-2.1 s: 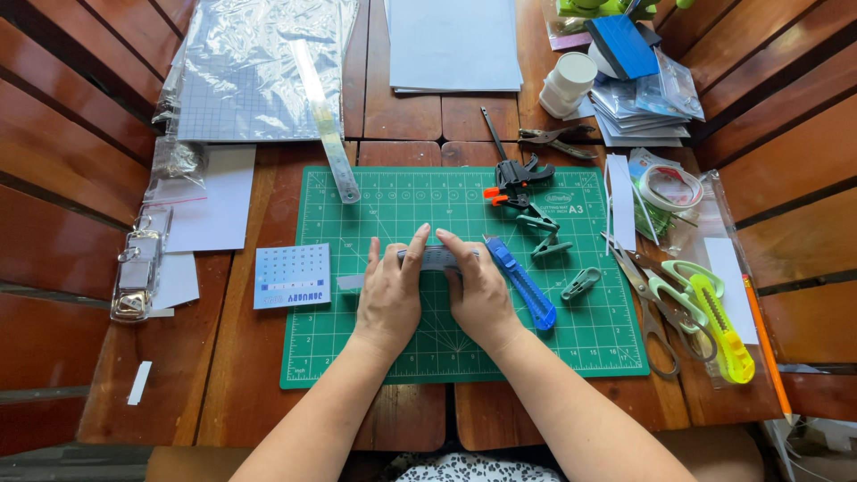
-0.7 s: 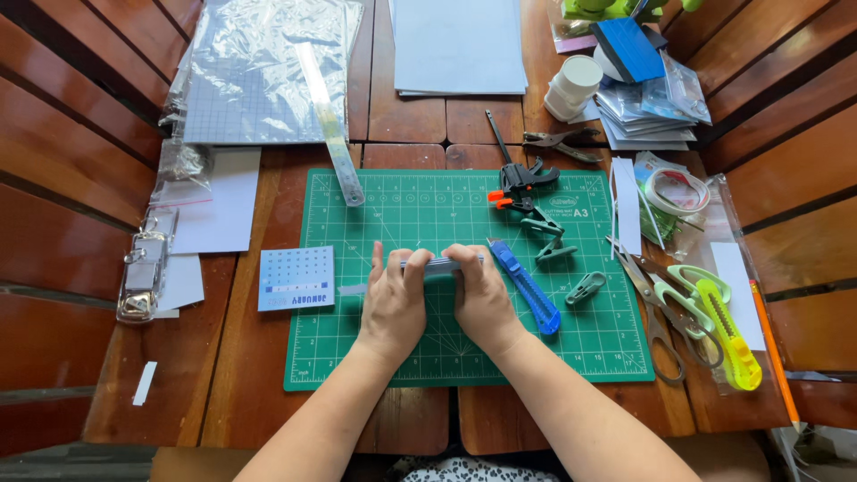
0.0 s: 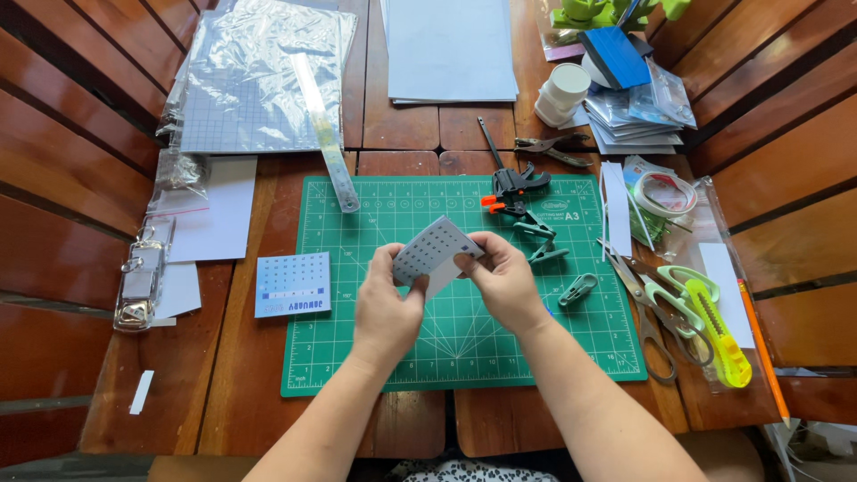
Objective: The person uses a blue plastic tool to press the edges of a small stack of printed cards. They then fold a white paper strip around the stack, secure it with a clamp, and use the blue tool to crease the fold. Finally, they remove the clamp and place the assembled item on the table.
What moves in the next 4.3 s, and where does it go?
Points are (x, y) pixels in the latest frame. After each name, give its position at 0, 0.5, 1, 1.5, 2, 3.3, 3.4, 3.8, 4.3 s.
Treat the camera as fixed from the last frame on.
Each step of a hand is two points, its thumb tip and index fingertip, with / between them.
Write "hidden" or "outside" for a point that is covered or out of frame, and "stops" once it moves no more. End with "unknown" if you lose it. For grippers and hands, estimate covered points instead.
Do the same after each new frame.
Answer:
stack of printed calendar cards: (431, 250) (417, 274) (401, 272) (390, 272) (372, 274) (364, 277) (363, 277) (357, 276) (343, 276)
white paper strip: (445, 274) (433, 342) (447, 334) (446, 329) (433, 321) (425, 313) (423, 312) (422, 309) (399, 290)
left hand: (426, 282)/(410, 255) (449, 299)/(443, 279) (429, 275)/(423, 259) (409, 270)/(402, 254) (390, 268)/(378, 252) (391, 274)/(374, 258) (388, 276)/(373, 259) (387, 273)/(372, 258) (369, 274)/(353, 258)
right hand: (452, 256)/(453, 245) (446, 275)/(434, 260) (426, 260)/(428, 228) (422, 272)/(425, 251) (421, 301)/(422, 275) (424, 296)/(422, 285) (422, 295)/(422, 283) (425, 301)/(421, 288) (427, 312)/(417, 314)

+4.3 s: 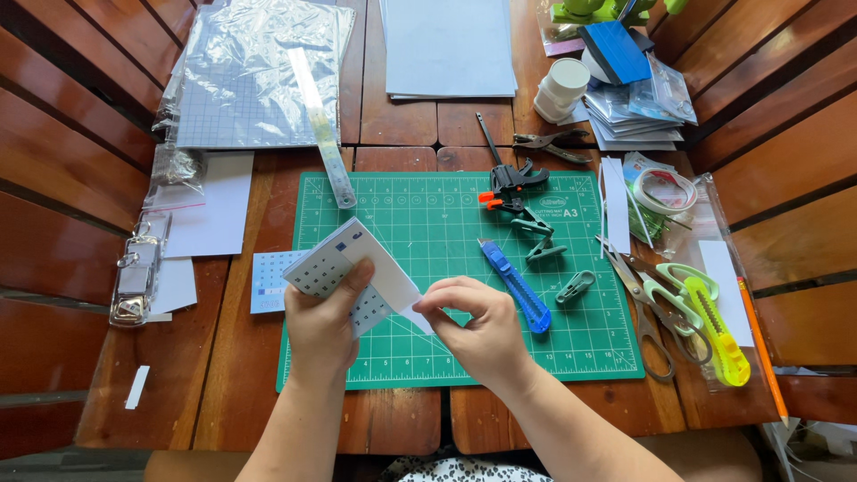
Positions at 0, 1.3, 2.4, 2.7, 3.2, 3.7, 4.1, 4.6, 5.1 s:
stack of printed calendar cards: (339, 270) (401, 307) (363, 302) (362, 302) (364, 298) (367, 295) (364, 293) (366, 298) (400, 316)
white paper strip: (395, 285) (427, 320) (403, 301) (401, 301) (401, 299) (404, 294) (402, 293) (405, 300) (436, 337)
left hand: (365, 269)/(349, 253) (415, 302)/(429, 289) (383, 303)/(374, 274) (380, 304)/(374, 279) (378, 299)/(358, 254) (381, 294)/(379, 271) (377, 294)/(373, 268) (382, 296)/(380, 275) (422, 315)/(421, 299)
right hand: (423, 308)/(413, 309) (441, 332)/(450, 335) (423, 324)/(427, 301) (424, 321)/(424, 305) (422, 315)/(422, 302) (425, 315)/(425, 300) (424, 313)/(421, 298) (423, 317)/(423, 311) (440, 304)/(446, 288)

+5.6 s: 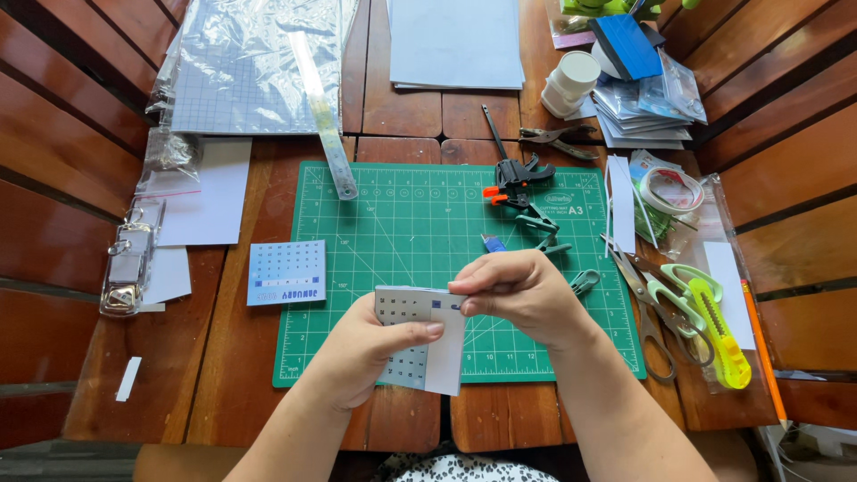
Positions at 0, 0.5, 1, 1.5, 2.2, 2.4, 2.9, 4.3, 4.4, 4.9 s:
stack of printed calendar cards: (415, 332) (395, 304) (388, 309) (384, 306) (381, 304) (381, 304) (379, 306) stops
white paper strip: (445, 353) (431, 305) (417, 289) (416, 290) (412, 289) (412, 288) (409, 291) (415, 291) (414, 291) (404, 294)
left hand: (440, 329)/(448, 311) (414, 291)/(406, 274) (391, 287)/(383, 272) (384, 284)/(376, 270) (381, 283)/(373, 269) (380, 283)/(371, 269) (379, 286)/(371, 272) (379, 283)/(370, 272) (379, 284)/(372, 272) (374, 289)/(364, 280)
right hand: (466, 314)/(459, 293) (445, 327)/(438, 282) (443, 314)/(442, 293) (425, 343)/(434, 290) (434, 324)/(435, 290) (431, 323)/(434, 291) (432, 321)/(431, 295) (423, 337)/(429, 291) (424, 336)/(429, 292) (426, 319)/(425, 295)

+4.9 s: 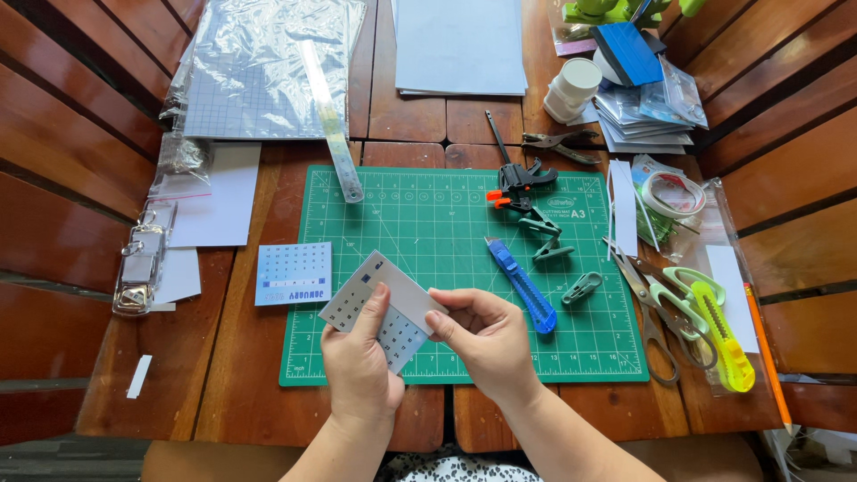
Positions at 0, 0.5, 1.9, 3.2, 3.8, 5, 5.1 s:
stack of printed calendar cards: (382, 311) (383, 310) (437, 338) (409, 318) (408, 302) (443, 289) (444, 290)
white paper strip: (408, 295) (410, 294) (439, 317) (416, 291) (414, 279) (441, 285) (441, 288)
black bar clamp with orange jaws: (514, 177) (514, 177) (514, 177) (515, 180) (517, 180) (498, 243) (496, 244)
left hand: (379, 289)/(369, 281) (381, 289)/(377, 281) (433, 321)/(428, 312) (404, 299)/(397, 286) (403, 290)/(399, 272) (417, 298)/(424, 290) (421, 298)/(426, 291)
right hand: (430, 319)/(429, 296) (424, 320)/(425, 298) (460, 320)/(448, 302) (558, 213)/(535, 184) (541, 190)/(534, 173) (536, 269)/(518, 235) (534, 270)/(516, 236)

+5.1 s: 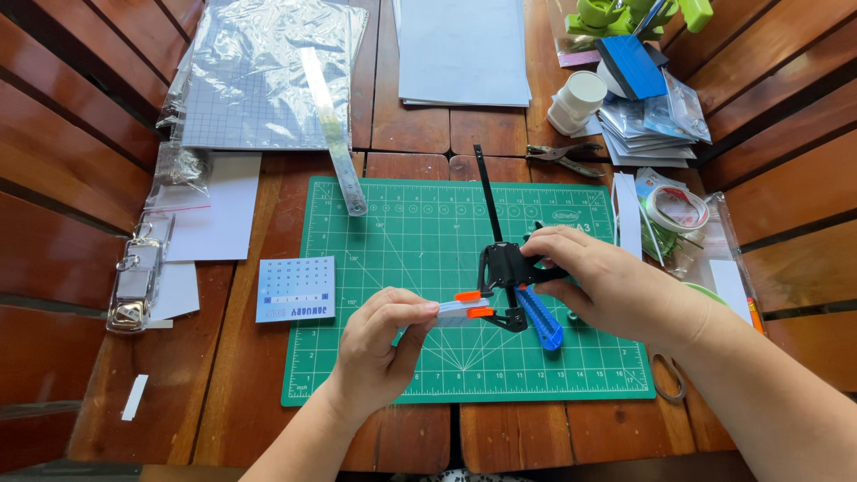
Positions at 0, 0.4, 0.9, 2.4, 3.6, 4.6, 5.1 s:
stack of printed calendar cards: (453, 311) (452, 317) (449, 322) (453, 329) (452, 344) stops
white paper strip: (450, 308) (451, 314) (451, 319) (457, 325) stops
black bar clamp with orange jaws: (506, 264) (503, 272) (507, 276) (514, 281) (517, 299) stops
left hand: (429, 318)/(436, 312) (428, 324)/(434, 316) (427, 327)/(433, 319) (436, 332)/(443, 323) (437, 343)/(443, 332) stops
right hand: (542, 288)/(524, 253) (548, 297)/(526, 265) (549, 301)/(530, 270) (556, 307)/(537, 275) (555, 338)/(540, 299) (551, 337)/(536, 289) (555, 332)/(534, 289)

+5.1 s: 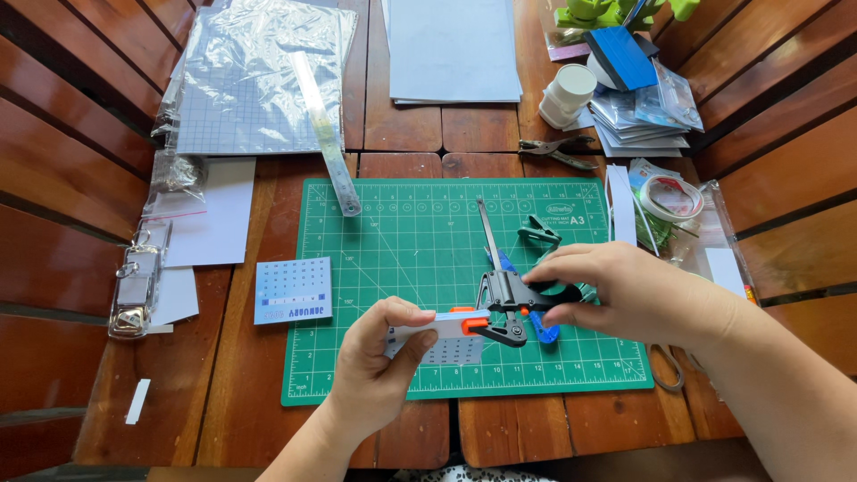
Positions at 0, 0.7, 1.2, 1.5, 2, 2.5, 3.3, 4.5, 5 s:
stack of printed calendar cards: (443, 335) (456, 344) (439, 348) (431, 366) (440, 309) (442, 315) (459, 315) stops
white paper strip: (447, 327) (460, 336) (439, 343) hidden hidden hidden hidden hidden hidden
black bar clamp with orange jaws: (508, 289) (500, 275) (501, 254) (510, 278) (511, 246) (505, 248) (518, 285) (513, 283) (507, 279)
blue utility knife: (540, 320) (540, 320) (540, 320) (540, 320) (540, 320) (540, 320) (540, 320) (558, 320) (620, 295)
left hand: (428, 336)/(430, 325) (447, 341)/(455, 331) (442, 355)/(443, 344) (433, 382)/(440, 359) (447, 327)/(445, 298) (447, 322)/(447, 313) (445, 323)/(449, 317) (443, 323)/(446, 317) (439, 321)/(446, 311)
right hand: (548, 325)/(526, 283) (482, 376)/(467, 316) (463, 349)/(472, 349) (461, 355)/(466, 357) (459, 307)/(467, 307) (460, 314)/(468, 312) (621, 254)/(626, 240) (561, 328)/(565, 317) (649, 316)/(649, 288)

